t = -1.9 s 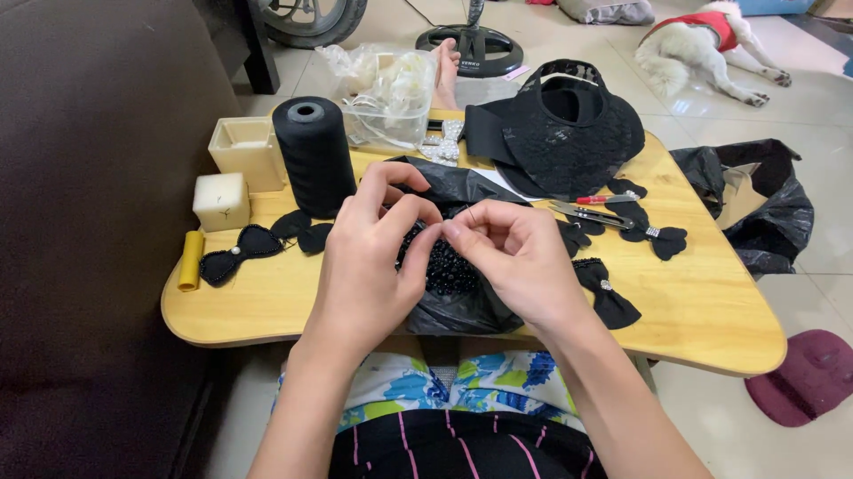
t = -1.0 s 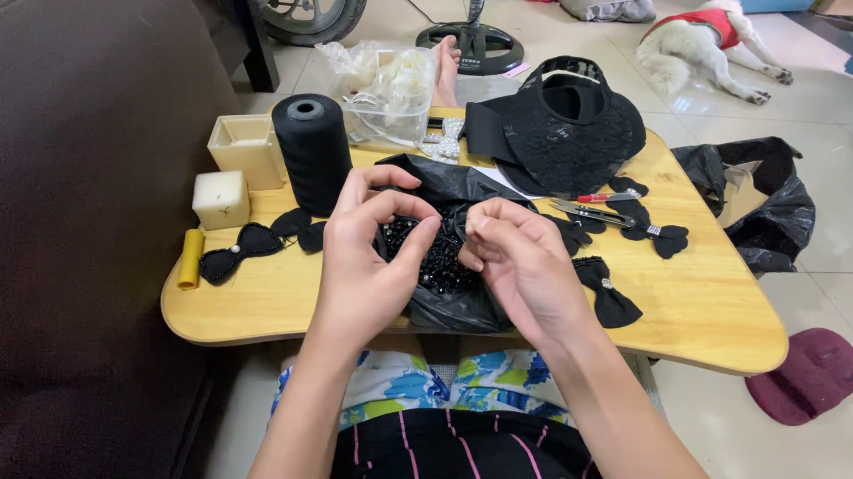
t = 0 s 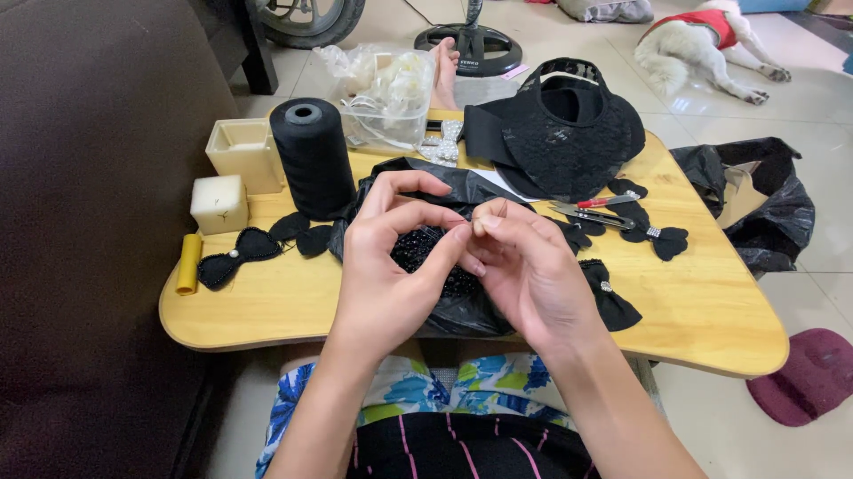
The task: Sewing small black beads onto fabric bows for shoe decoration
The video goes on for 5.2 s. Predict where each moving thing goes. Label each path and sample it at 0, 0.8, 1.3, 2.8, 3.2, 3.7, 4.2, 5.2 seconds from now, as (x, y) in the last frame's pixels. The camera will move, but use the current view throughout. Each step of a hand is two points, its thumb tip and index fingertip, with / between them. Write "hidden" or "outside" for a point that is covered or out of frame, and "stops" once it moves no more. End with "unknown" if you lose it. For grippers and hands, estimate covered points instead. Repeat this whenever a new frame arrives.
metal thread snips: (592, 216) (592, 216) (592, 216) (457, 251) (462, 256) (464, 255) hidden hidden
needle with black thread: (472, 222) (468, 218) (450, 210) (453, 206) (455, 210) (464, 214) (466, 224) (468, 231)
left hand: (461, 236)/(463, 231) (462, 222)/(466, 219) (441, 211)/(439, 209) (436, 218)/(435, 218) (441, 224)/(441, 225) (444, 227)/(444, 227) (458, 237)/(457, 233) (459, 240)/(459, 238)
right hand: (490, 220)/(482, 228) (478, 225)/(467, 232) (465, 221)/(449, 219) (471, 201)/(467, 251) (468, 203)/(467, 250) (482, 204)/(472, 249) (473, 216)/(469, 257) (475, 223)/(471, 263)

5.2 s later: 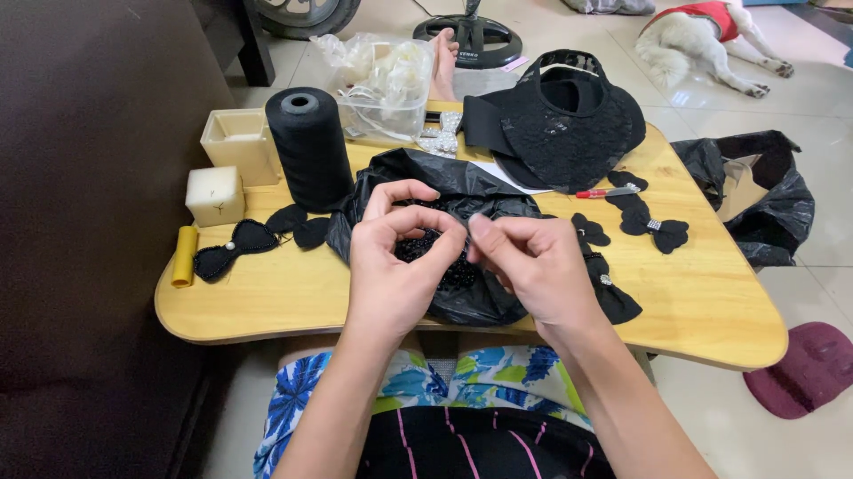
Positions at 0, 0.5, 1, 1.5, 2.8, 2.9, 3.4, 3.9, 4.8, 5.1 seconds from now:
black bow with round rhinestone: (606, 283) (606, 283) (606, 283) (606, 283) (606, 283) (606, 283) (623, 255) (491, 219) (477, 243) (467, 243)
small black fabric cutout: (590, 230) (590, 230) (590, 230) (590, 230) (590, 230) (590, 230) (590, 230) (590, 230) (608, 301) (592, 264)
needle with black thread: (468, 225) (468, 225) (450, 212) (397, 210) hidden hidden hidden hidden hidden hidden
left hand: (459, 233)/(459, 232) (460, 230)/(460, 231) (447, 215)/(447, 215) (392, 193)/(392, 195) (403, 209)/(405, 208) (460, 227)/(470, 221) (497, 247)/(506, 263) (455, 204)/(453, 195) (453, 213)/(457, 210) (447, 212)/(451, 209)
right hand: (475, 217)/(471, 257) (473, 215)/(469, 255) (576, 211)/(582, 198) (420, 228)/(399, 237) (614, 209)/(620, 238) (587, 265)/(607, 275) (610, 264)/(622, 260) (478, 228)/(501, 222) (593, 310)/(608, 309) (586, 251)/(600, 264)

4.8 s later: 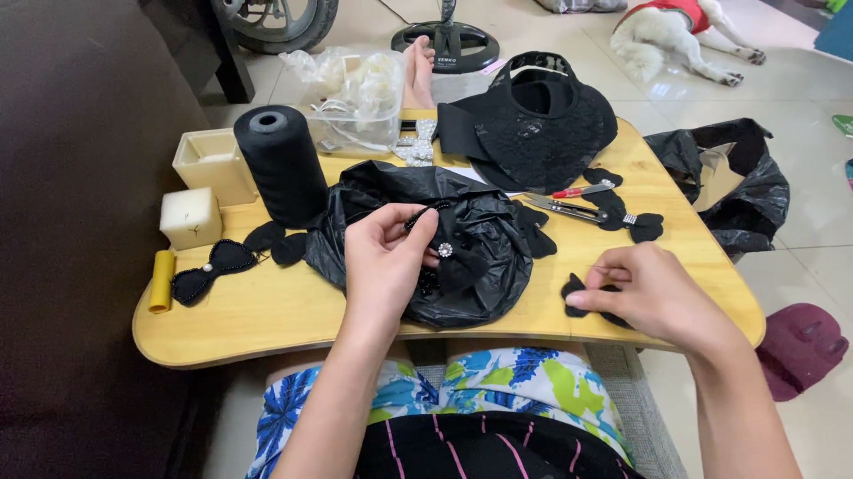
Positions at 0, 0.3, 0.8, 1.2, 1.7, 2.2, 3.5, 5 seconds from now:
black bow with round rhinestone: (445, 249) (438, 249) (439, 253) (454, 260) hidden hidden (427, 236) (502, 274)
small black fabric cutout: (590, 297) (574, 260) hidden hidden hidden hidden hidden hidden
left hand: (430, 219)/(435, 216) (424, 218)/(429, 215) (430, 220)/(430, 213) (443, 227)/(445, 220) (509, 220)/(506, 224) (491, 215)/(487, 209) (418, 202)/(423, 200) (499, 242)/(516, 251)
right hand: (577, 307)/(592, 305) (567, 249)/(581, 260) (518, 171)/(516, 165) (525, 225)/(523, 211) (557, 205)/(545, 195) (765, 232)/(779, 231) (543, 207)/(556, 159) (603, 182)/(587, 164)

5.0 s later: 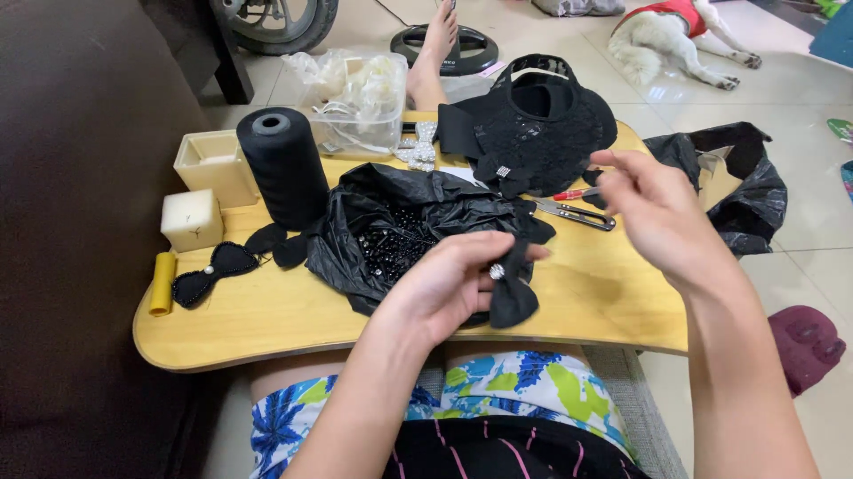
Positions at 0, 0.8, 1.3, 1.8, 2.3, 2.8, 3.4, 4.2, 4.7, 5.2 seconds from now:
black bow with round rhinestone: (504, 273) (511, 269) (581, 272) (602, 271) (441, 243) (473, 287) (297, 257) (360, 254) (395, 252) (395, 252)
needle with black thread: hidden hidden hidden hidden (509, 183) (476, 167) (604, 177) (580, 178) (563, 179) (569, 169)
left hand: (501, 242)/(518, 251) (504, 231)/(523, 236) (573, 237)/(590, 242) (596, 234)/(614, 240) (452, 201)/(467, 203) (493, 253)/(494, 273) (319, 208)/(333, 228) (382, 209)/(381, 217) (580, 252)/(538, 229) (559, 267)/(567, 278)
right hand: (605, 182)/(589, 165) (810, 217)/(812, 206) outside (773, 208)/(764, 211) (527, 184)/(498, 193) (492, 166)/(465, 166) (629, 174)/(609, 168) (636, 185)/(615, 183) (588, 174)/(562, 172) (596, 164)/(571, 163)

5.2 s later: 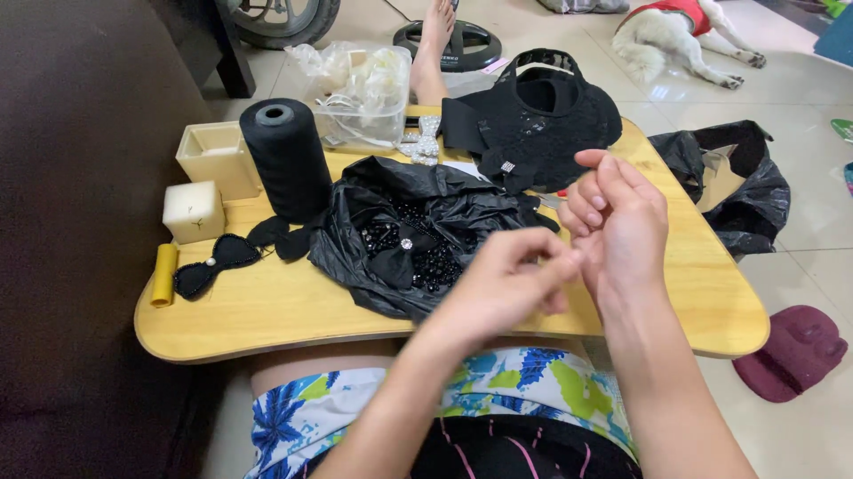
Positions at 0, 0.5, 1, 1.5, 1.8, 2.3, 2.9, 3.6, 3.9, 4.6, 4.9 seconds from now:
needle with black thread: (581, 161) (649, 169) (643, 176) (645, 178) (642, 180) (638, 181) hidden hidden (601, 165) (608, 181) (610, 181)
left hand: (569, 260)/(577, 271) (344, 154)/(361, 166) (344, 191)/(361, 190) (318, 183)/(333, 196) (297, 179)/(315, 181) (319, 202)/(326, 168) (504, 210)/(499, 200) (497, 217)/(502, 229) (298, 162)/(316, 169) (277, 186)/(293, 158) (291, 191)/(302, 158)
right hand: (607, 156)/(582, 155) (672, 171)/(661, 163) (668, 177)/(656, 171) (671, 179)/(658, 173) (669, 181)/(654, 174) (662, 182)/(651, 176) (604, 165)/(581, 159) (579, 157)/(559, 153) (623, 165)/(610, 156) (637, 181)/(623, 175) (637, 181)/(624, 176)

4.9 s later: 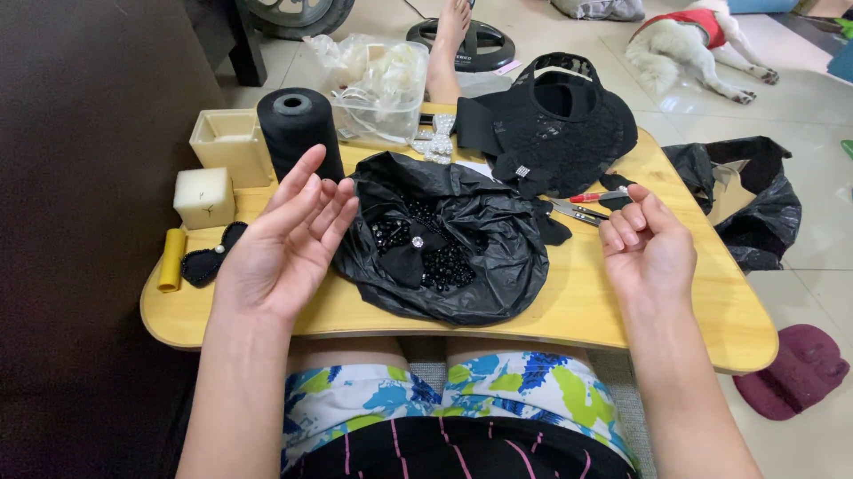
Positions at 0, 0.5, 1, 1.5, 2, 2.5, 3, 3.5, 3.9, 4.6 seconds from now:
left hand: (309, 184)/(320, 152) (313, 187)/(323, 161) (317, 200)/(321, 171) (336, 251)/(330, 198) (315, 252)/(329, 223) (305, 238)/(315, 238) (306, 235)/(311, 208) (290, 231)/(284, 203) (319, 241)/(323, 227) (304, 237)/(310, 229)
right hand: (653, 192)/(640, 187) (652, 193)/(640, 187) (651, 194)/(641, 185) (664, 195)/(653, 184) (693, 180)/(686, 175) (683, 178)/(675, 170) (669, 186)/(661, 177) (673, 188)/(669, 176) stops

